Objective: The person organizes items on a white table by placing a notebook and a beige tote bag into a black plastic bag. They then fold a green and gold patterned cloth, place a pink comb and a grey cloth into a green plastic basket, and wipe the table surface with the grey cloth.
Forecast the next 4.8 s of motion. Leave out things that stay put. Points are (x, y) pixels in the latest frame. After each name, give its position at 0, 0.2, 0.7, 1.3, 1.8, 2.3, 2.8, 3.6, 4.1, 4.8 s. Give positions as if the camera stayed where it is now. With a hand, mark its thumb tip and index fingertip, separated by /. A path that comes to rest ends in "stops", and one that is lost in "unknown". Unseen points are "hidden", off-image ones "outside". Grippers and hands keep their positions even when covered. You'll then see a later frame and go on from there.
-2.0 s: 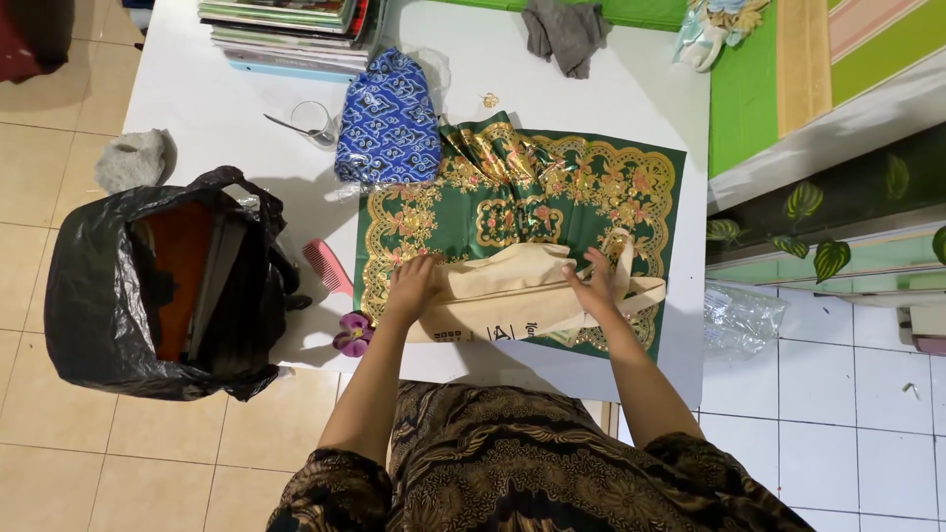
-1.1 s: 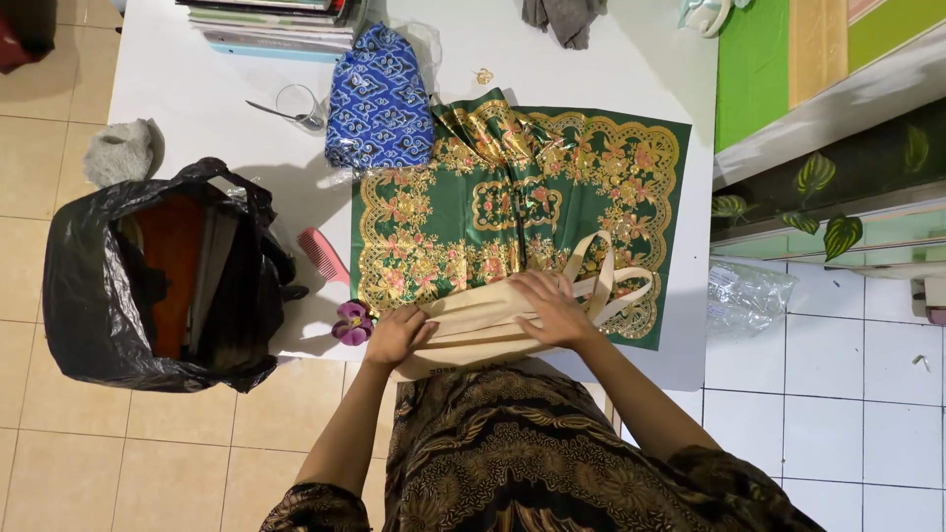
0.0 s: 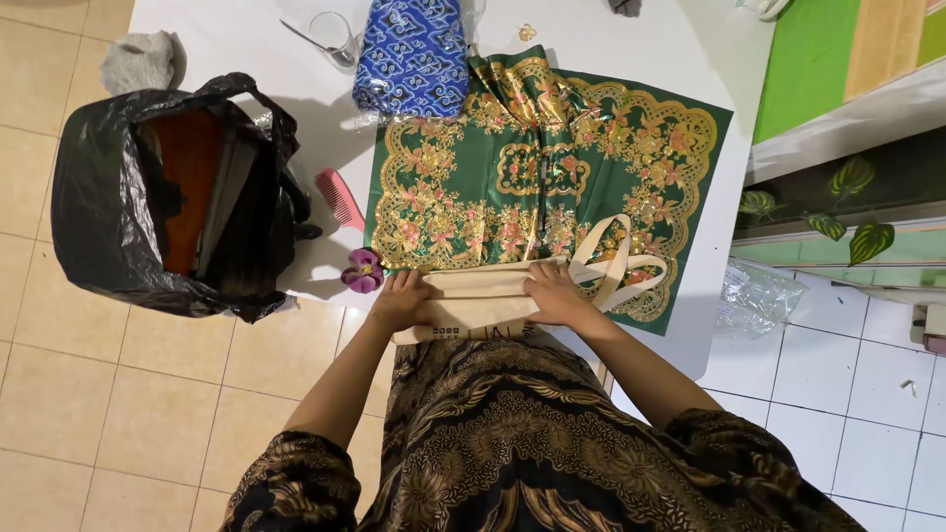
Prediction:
beige tote bag: (480, 303) (480, 309) (482, 309) (462, 269) (469, 221) (429, 301) (315, 351) (298, 322) (369, 305) (440, 342)
left hand: (436, 320)/(434, 291) (433, 301)/(432, 282) (408, 293)/(422, 275) (391, 288)/(381, 300) (473, 275)/(435, 230) (435, 343)/(406, 288) (316, 348)/(312, 322) (301, 340)/(302, 327) (326, 356)/(339, 327) (396, 334)/(384, 334)
right hand: (532, 321)/(530, 294) (532, 308)/(528, 295) (527, 295)/(516, 260) (503, 267)/(490, 251) (492, 254)/(491, 240) (443, 281)/(432, 268) (281, 370)/(319, 257) (350, 360)/(328, 319) (373, 297)/(371, 288) (440, 366)/(425, 328)

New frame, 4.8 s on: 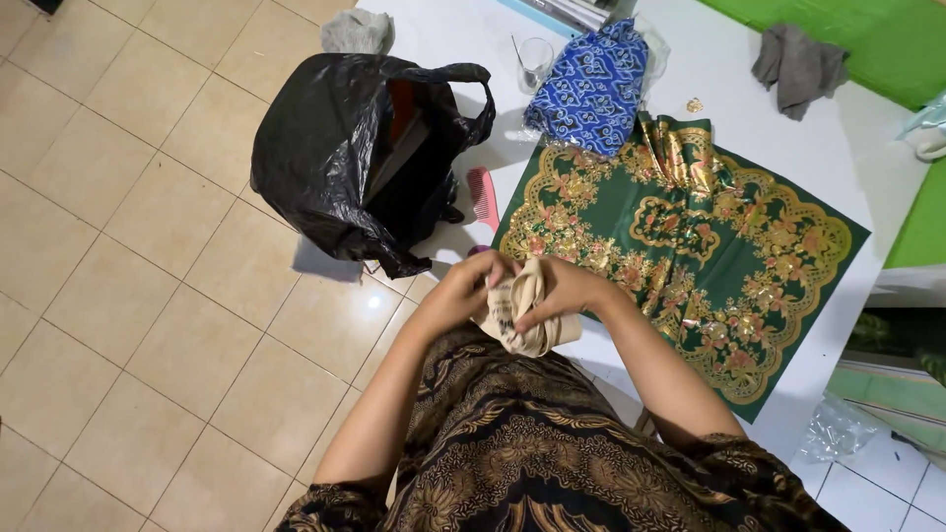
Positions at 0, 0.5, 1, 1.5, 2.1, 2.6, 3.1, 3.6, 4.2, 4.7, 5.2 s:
beige tote bag: (529, 310) (435, 241) hidden hidden hidden hidden hidden hidden hidden hidden hidden
black plastic bag: (362, 160) (357, 161) (369, 165) (374, 179) (352, 153) (357, 169) (406, 228) (516, 233) (741, 117) (730, 31) (726, 108)
left hand: (496, 289)/(490, 283) (335, 220)/(335, 174) (331, 207)/(347, 154) (348, 269)/(375, 238) (373, 286)/(363, 269) (383, 258)/(393, 224) (364, 257)/(375, 256) (510, 291)/(529, 296) (747, 148)/(765, 139) (681, 65)/(722, 57) (676, 121)/(652, 109)
right hand: (521, 333)/(511, 299) (419, 234)/(430, 216) (387, 179)/(402, 168) (430, 213)/(434, 212) (423, 229)/(444, 216) (429, 248)/(426, 245) (385, 161)/(385, 152) (638, 212)/(589, 231) (919, 38)/(859, 57) outside (739, 76)/(783, 67)

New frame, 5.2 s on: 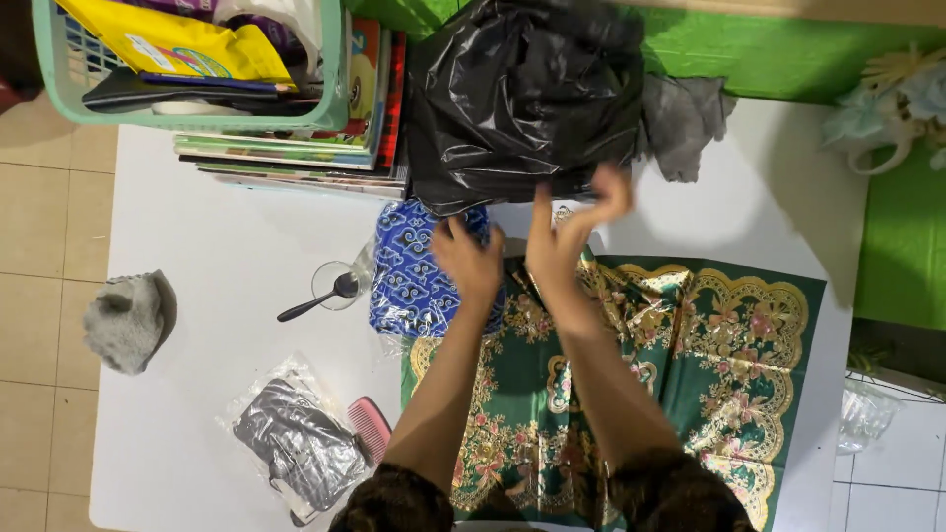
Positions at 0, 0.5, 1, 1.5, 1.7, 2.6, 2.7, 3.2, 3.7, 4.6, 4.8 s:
blue patterned fabric in clear wrap: (421, 273) (427, 310) (561, 299) (498, 111) (498, 100) (522, 115) stops
green and gold patterned cloth: (584, 387) (584, 387) (584, 387) (584, 387) (584, 387) (593, 388) (596, 392) (586, 390) (550, 395) (548, 411) (554, 422)
drinking glass with spoon: (337, 285) (337, 285) (337, 285) (337, 285) (337, 285) (337, 285) (337, 285) (356, 282) (466, 330) (755, 259) (770, 259)
silver wristwatch: hidden hidden hidden (481, 258) (463, 268) (368, 321) stops
left hand: (502, 227)/(466, 214) (500, 315)/(439, 280) (420, 282)/(403, 262) (467, 225)/(468, 227) (463, 223)/(460, 222) (469, 349)/(445, 321) (462, 351)/(439, 320) (447, 361)/(419, 332) (397, 347)/(372, 319) (679, 376)/(675, 354) (673, 346)/(650, 325)
right hand: (543, 196)/(596, 179) (439, 271)/(451, 259) (626, 290)/(614, 270) (556, 121)/(543, 108) (553, 109)/(543, 97) (555, 253)/(566, 233) (553, 257)/(573, 238) (347, 311)/(371, 257) (438, 341)/(469, 301) (719, 262)/(761, 243) (732, 261)/(776, 240)

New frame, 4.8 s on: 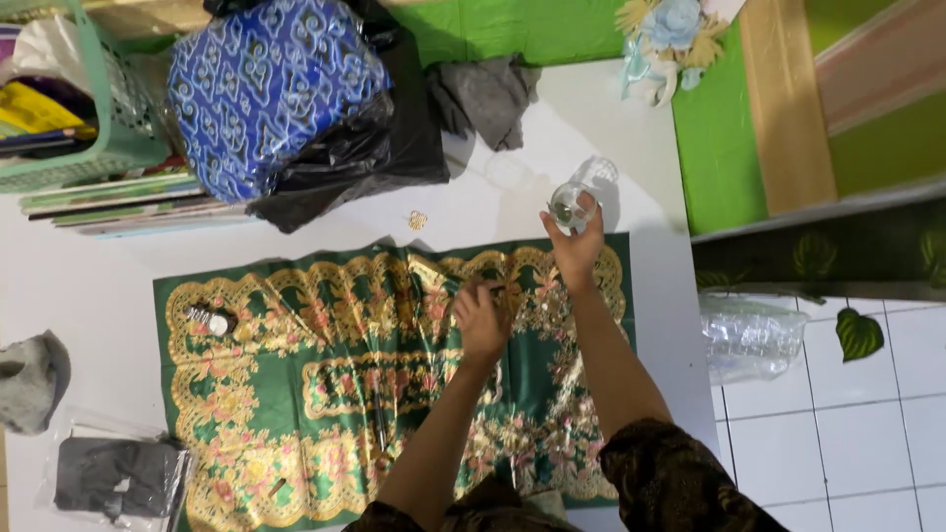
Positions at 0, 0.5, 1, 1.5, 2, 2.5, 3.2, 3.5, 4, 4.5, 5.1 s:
green and gold patterned cloth: (399, 384) (400, 355) (377, 349) (406, 388) (406, 388) (406, 388) (406, 388) (406, 388) (406, 388) (406, 388) (414, 335)
drinking glass with spoon: (572, 208) (589, 192) stops
dark grey cloth: (482, 99) (482, 99) (458, 116) (411, 323) (216, 386) (165, 264) stops
black item in clear packet: (118, 476) (118, 476) (118, 476) (118, 476) (103, 497) (194, 427) (236, 381) (187, 295) (43, 156) (67, 84) (161, 50)
left hand: (511, 303)/(492, 287) (498, 289)/(479, 262) (484, 287)/(471, 256) (431, 353)/(435, 347) (179, 490)/(172, 483) (225, 439)/(214, 449) (135, 439)/(168, 410) (39, 422)/(59, 385) outside outside (287, 371)/(267, 340)
right hand: (543, 216)/(579, 192) (480, 185)/(480, 168) (473, 155)/(488, 135) (442, 343)/(441, 314) (259, 403)/(259, 386) (223, 433)/(225, 385) (250, 403)/(266, 373) (172, 362)/(205, 310) outside outside (334, 352)/(345, 323)

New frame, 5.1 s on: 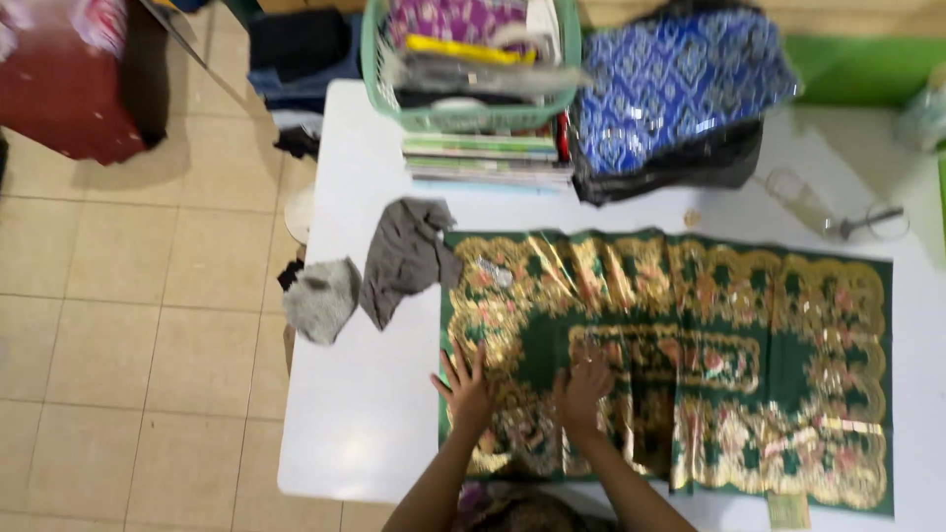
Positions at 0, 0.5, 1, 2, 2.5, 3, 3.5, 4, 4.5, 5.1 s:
green and gold patterned cloth: (665, 359) (657, 378) (646, 397) (649, 396) (649, 396) (649, 385) (648, 362) (660, 366) (649, 364) (645, 370)
pink comb: hidden hidden hidden (371, 414) (372, 408) (447, 422) (434, 406) (441, 416) (512, 398) (769, 441)
folded banknote: (788, 510) (788, 510) (788, 510) (788, 510) (788, 510) (788, 510) (788, 510) (788, 510) (788, 510) (879, 520)
thin dark makeup brush: hidden hidden hidden hidden hidden hidden hidden (758, 409) (846, 404) (785, 409)
left hand: (496, 380)/(481, 346) (467, 382)/(412, 356) (454, 387)/(422, 373) (388, 425)/(355, 422) (373, 427)/(371, 432) (465, 442)/(425, 394) (449, 426)/(410, 383) (456, 441)/(429, 398) (526, 413)/(499, 403) (772, 470)/(764, 423)
right hand: (561, 366)/(579, 339) (687, 430)/(716, 416) (531, 421)/(553, 395) (515, 455)/(534, 437) (440, 517)/(440, 508) (598, 427)/(622, 406) (605, 398)/(616, 386) (759, 431)/(782, 421) (834, 432)/(840, 425) (824, 519)/(827, 485)

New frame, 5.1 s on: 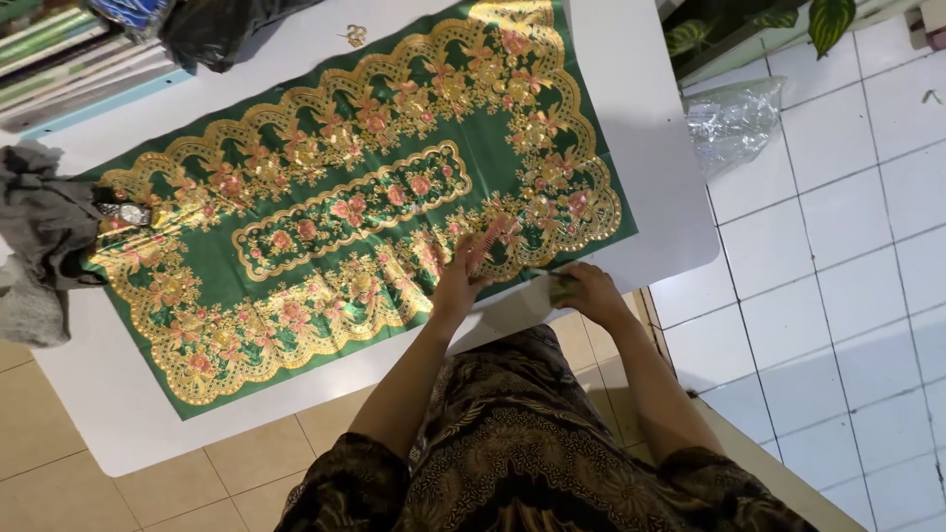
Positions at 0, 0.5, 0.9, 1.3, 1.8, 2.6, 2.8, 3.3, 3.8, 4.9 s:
pink comb: (480, 251) (433, 255) (369, 247) (347, 210) (381, 201) (358, 204) (348, 212) (257, 347) (149, 420) (14, 460)
folded banknote: (560, 290) (458, 259) (417, 251) (439, 175) hidden hidden hidden hidden (175, 445) (64, 512)
thin dark makeup brush: (501, 215) (448, 237) (420, 209) (459, 131) (384, 37) (386, 46) (362, 61) (281, 309) (143, 404) (83, 513)
small gold brooch: (355, 35) (355, 35) (355, 35) (355, 35) hidden hidden hidden hidden hidden outside
left hand: (489, 278)/(471, 235) (445, 247)/(452, 247) (387, 242)/(397, 247) (354, 220)/(360, 222) (377, 197)/(365, 190) (356, 204)/(355, 202) (337, 203)/(344, 204) (242, 348)/(264, 336) (146, 429)/(161, 411) (8, 508)/(36, 486)
right hand: (558, 305)/(562, 274) (452, 270)/(451, 239) (413, 247)/(416, 242) (436, 156)/(446, 160) (386, 49)/(391, 27) (388, 63)/(410, 30) (369, 107)/(374, 82) (279, 342)/(279, 340) (126, 439)/(127, 430) (33, 520)/(36, 512)

